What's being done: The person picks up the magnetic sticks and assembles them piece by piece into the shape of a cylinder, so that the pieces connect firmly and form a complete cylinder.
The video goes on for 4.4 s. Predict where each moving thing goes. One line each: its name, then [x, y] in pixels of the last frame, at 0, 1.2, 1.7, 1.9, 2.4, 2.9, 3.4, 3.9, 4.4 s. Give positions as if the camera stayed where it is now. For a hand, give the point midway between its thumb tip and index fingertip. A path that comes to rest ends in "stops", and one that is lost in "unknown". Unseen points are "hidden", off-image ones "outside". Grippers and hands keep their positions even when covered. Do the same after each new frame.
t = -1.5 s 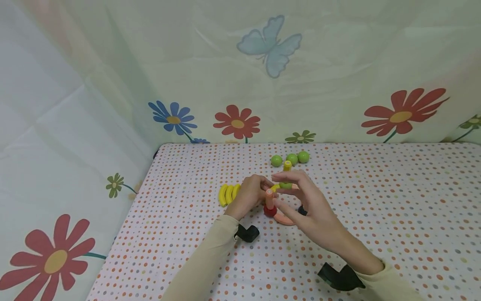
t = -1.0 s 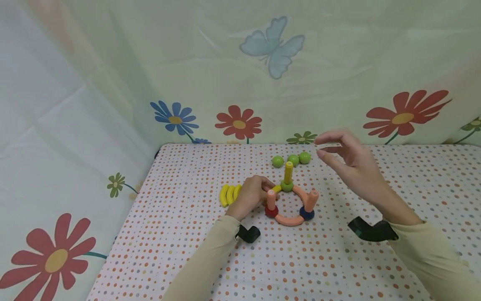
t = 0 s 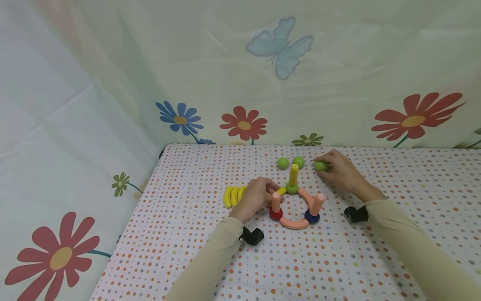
green magnetic ball: [320, 166] [297, 162] stops
green magnetic ball: [299, 162] hidden hidden hidden hidden [304, 174] [320, 174] [328, 179] [323, 192]
right hand: [326, 168] [304, 166] [306, 147] [312, 148] [306, 167] [312, 177] [326, 175] [333, 185] [327, 201]

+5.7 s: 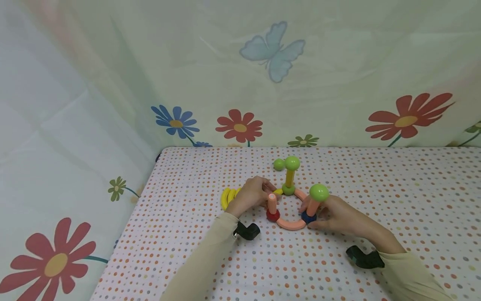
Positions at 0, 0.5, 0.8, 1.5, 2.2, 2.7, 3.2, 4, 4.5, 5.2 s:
green magnetic ball: [279, 165] [280, 164] [279, 169] [258, 179] [273, 194] stops
left hand: [287, 195] [293, 163] [292, 171] [277, 183] [292, 199] [292, 199] [292, 199] [284, 194] [257, 193] [264, 191]
right hand: [314, 219] [312, 220] [312, 220] [313, 220] [312, 220] [312, 219] [324, 208] [301, 169] stops

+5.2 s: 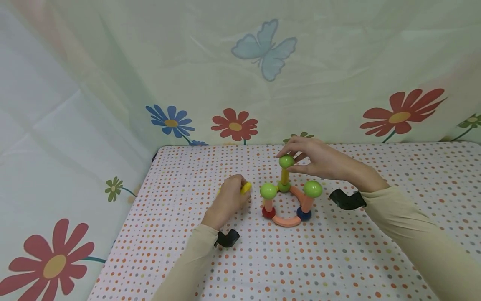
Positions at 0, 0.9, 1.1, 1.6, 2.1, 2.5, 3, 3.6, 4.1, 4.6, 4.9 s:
green magnetic ball: [286, 161] [286, 161] [286, 161] [286, 161] [286, 161] [286, 161] [286, 161] [286, 160] [308, 169] [311, 191] [312, 191]
green magnetic ball: [313, 189] [313, 189] [313, 189] [313, 189] [313, 189] [313, 189] [313, 189] [313, 189] [303, 204] [270, 197] [270, 197]
green magnetic ball: [268, 191] [268, 191] [268, 191] [268, 191] [268, 190] [268, 190] [268, 190] [269, 190] [269, 174] [281, 162] [282, 163]
curved yellow magnetic stick: [246, 188] [268, 166] [267, 169] [265, 173] [263, 174] [268, 169] [269, 168] [269, 168] [287, 162] [303, 169] [301, 167]
left hand: [259, 189] [284, 164] [282, 162] [281, 163] [280, 164] [280, 163] [277, 202] [285, 210] [284, 200] [290, 185] [290, 185]
right hand: [293, 166] [294, 164] [294, 164] [285, 178] [276, 195] [289, 181] [319, 170] [290, 186] [306, 194] [310, 212] [321, 205]

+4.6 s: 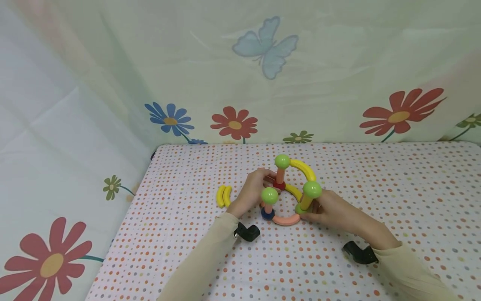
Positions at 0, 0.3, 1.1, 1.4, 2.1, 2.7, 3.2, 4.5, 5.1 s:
curved yellow magnetic stick: [226, 196] [226, 196] [234, 193] [243, 194] [260, 172] [264, 172] [264, 171] [263, 175] [267, 169]
left hand: [290, 184] [289, 184] [247, 192] [253, 196] [275, 171] [280, 166] [279, 164] [280, 164] [281, 206]
right hand: [310, 211] [321, 204] [291, 163] [291, 167] [290, 166] [290, 167] [290, 167] [278, 188] [311, 176]

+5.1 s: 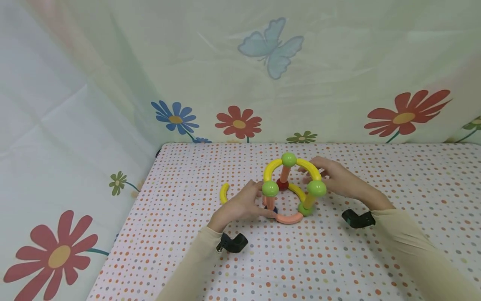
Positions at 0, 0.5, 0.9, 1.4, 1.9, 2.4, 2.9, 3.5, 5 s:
green magnetic ball: [316, 188] [317, 189] [313, 199] [279, 201] [268, 195] stops
green magnetic ball: [270, 189] [271, 189] [269, 182] [282, 163] [286, 162] stops
green magnetic ball: [289, 160] [289, 159] [300, 162] [317, 185] [312, 193] [312, 193] [312, 193] [312, 193] hidden
curved yellow magnetic stick: [310, 167] [310, 167] [317, 178] [303, 203] [291, 205] [291, 205] [291, 205] [291, 205] hidden
curved yellow magnetic stick: [271, 168] [270, 168] [280, 163] [304, 165] [306, 170] stops
curved yellow magnetic stick: [223, 193] [223, 193] [223, 193] [223, 193] [223, 193] [223, 193] [226, 187] [248, 183] [261, 174]
left hand: [285, 205] [289, 208] [284, 205] [291, 185] [293, 185] [281, 183] [239, 186] [261, 180] [278, 166]
right hand: [314, 175] [292, 186] [300, 189] [314, 204] [317, 207] [305, 160] [294, 165] [292, 166] [274, 197]

